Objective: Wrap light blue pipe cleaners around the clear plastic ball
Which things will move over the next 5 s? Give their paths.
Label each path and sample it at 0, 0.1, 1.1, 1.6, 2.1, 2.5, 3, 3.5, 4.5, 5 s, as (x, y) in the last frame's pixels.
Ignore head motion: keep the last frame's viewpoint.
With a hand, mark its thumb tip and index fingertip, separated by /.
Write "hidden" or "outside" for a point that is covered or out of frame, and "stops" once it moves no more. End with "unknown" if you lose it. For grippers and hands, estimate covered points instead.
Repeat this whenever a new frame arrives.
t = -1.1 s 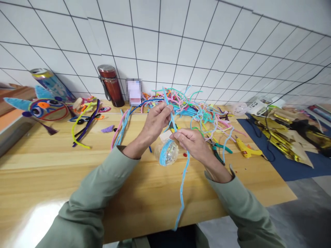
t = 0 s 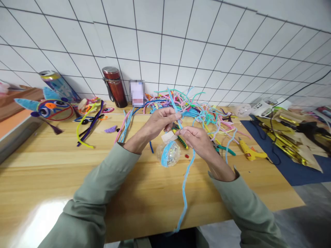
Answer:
left hand: (187, 117)/(175, 121) (187, 117)/(175, 121) (185, 118)/(179, 123) (188, 119)/(177, 125) (183, 118)/(174, 123) (185, 119)/(176, 125) (181, 113)/(176, 122) (169, 101)/(166, 109) (211, 139)/(198, 142) (204, 137)/(201, 145)
right hand: (179, 129)/(175, 136) (179, 130)/(175, 136) (181, 129)/(177, 135) (181, 129)/(177, 135) (178, 130)/(175, 137) (178, 131)/(174, 137) (178, 132)/(174, 137) (176, 134)/(171, 140) (196, 123)/(195, 129) (203, 116)/(199, 125)

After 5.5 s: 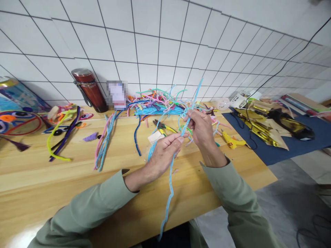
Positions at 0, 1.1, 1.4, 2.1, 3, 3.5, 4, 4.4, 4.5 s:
light blue pipe cleaner: (173, 158) (177, 159) (176, 157) (181, 155) (180, 149) (183, 147) (187, 146) (189, 149) (190, 148)
left hand: (187, 136)/(189, 139) (184, 143)/(191, 135) (185, 142)/(187, 130) (186, 147)/(188, 133) (187, 141)/(190, 143) (187, 145)/(193, 148) (189, 148)/(194, 154) (194, 154)/(198, 160) (193, 154)/(198, 160)
right hand: (187, 110)/(186, 120) (184, 116)/(184, 126) (186, 113)/(186, 123) (186, 113)/(186, 124) (184, 110)/(183, 122) (185, 110)/(183, 118) (195, 104)/(195, 111) stops

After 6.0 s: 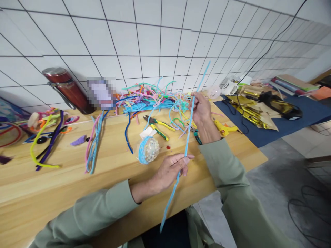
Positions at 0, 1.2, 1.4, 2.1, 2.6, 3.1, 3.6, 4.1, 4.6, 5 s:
light blue pipe cleaner: (187, 143) (194, 142) (195, 140) (198, 131) (196, 131) (185, 121) (192, 124) (177, 117) (189, 55) (173, 116)
left hand: (190, 158)/(194, 159) (193, 170)/(194, 178) (194, 175)/(192, 183) (181, 190)/(175, 203) (172, 192)/(155, 206) (165, 163)/(158, 176) (170, 143)/(157, 155) (163, 142)/(159, 148) (150, 152)/(142, 133) (158, 150)/(156, 148)
right hand: (193, 90)/(195, 95) (205, 91)/(210, 96) (206, 90)/(211, 96) (213, 86)/(217, 93) (213, 89)/(216, 93) (200, 96)/(206, 96) (167, 144)/(160, 140) (164, 135)/(163, 138) (190, 56)/(187, 57) (167, 134)/(166, 138)

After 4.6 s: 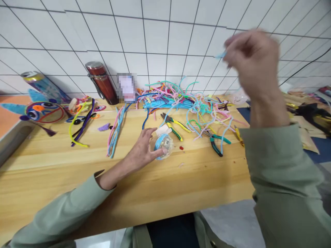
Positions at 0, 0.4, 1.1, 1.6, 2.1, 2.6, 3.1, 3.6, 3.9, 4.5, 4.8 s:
light blue pipe cleaner: (222, 55) (194, 118) (194, 121) (199, 121) (197, 121) (195, 122) (197, 121) (187, 117) (178, 119) (191, 124) hidden
clear plastic ball with light blue wrapping: (163, 145) (163, 145) (163, 145) (163, 145) (163, 145) (163, 145) (163, 145) (163, 145) (163, 145) (163, 150) (150, 134)
left hand: (165, 150)/(159, 130) (174, 149)/(172, 147) (178, 148)/(177, 157) (186, 143)/(178, 154) (189, 150)/(181, 153) (189, 156)/(179, 162) (188, 157)/(183, 162) (160, 153)/(148, 133) (167, 155)/(157, 133) (166, 160)/(158, 138) (152, 137)/(143, 126)
right hand: (223, 56)/(220, 57) (185, 135)/(183, 138) (186, 139)/(186, 143) (185, 139)/(190, 147) (181, 140)/(188, 147) (182, 141)/(189, 149) (188, 137)/(193, 143) (187, 123)/(191, 129) (179, 124)/(184, 131) (199, 126)/(200, 125) (218, 131)/(217, 133)

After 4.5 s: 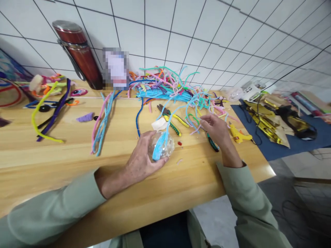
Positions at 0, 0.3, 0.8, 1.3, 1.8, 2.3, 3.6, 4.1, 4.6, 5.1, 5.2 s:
clear plastic ball with light blue wrapping: (161, 146) (146, 127) (160, 144) (159, 143) (155, 140) (156, 138) (156, 140) stops
yellow hot glue gun: (238, 135) (238, 135) (238, 135) (235, 134) (292, 120) (194, 138) (185, 139) (184, 135) (186, 130) (182, 133) (182, 133)
left hand: (164, 156)/(157, 133) (150, 131)/(137, 118) (161, 151)/(151, 129) (160, 150)/(151, 129) (159, 146)/(149, 126) (161, 148)/(153, 125) (162, 150)/(155, 126) stops
right hand: (199, 120)/(199, 120) (215, 127)/(214, 129) (215, 136)/(213, 136) (242, 137)/(237, 129) (276, 122)/(267, 123) (194, 148)/(192, 146) (185, 148)/(186, 145) (188, 145)/(186, 147) (192, 138)/(184, 143) (188, 141)/(184, 147) (187, 142)/(183, 147)

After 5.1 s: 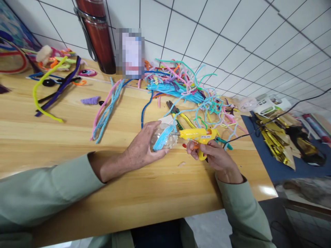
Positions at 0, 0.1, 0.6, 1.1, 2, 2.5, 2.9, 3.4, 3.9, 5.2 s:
yellow hot glue gun: (199, 136) (198, 136) (202, 142) stops
right hand: (199, 145)/(191, 150) (198, 146)/(190, 151) (196, 152)/(194, 151) (194, 151)/(191, 151) stops

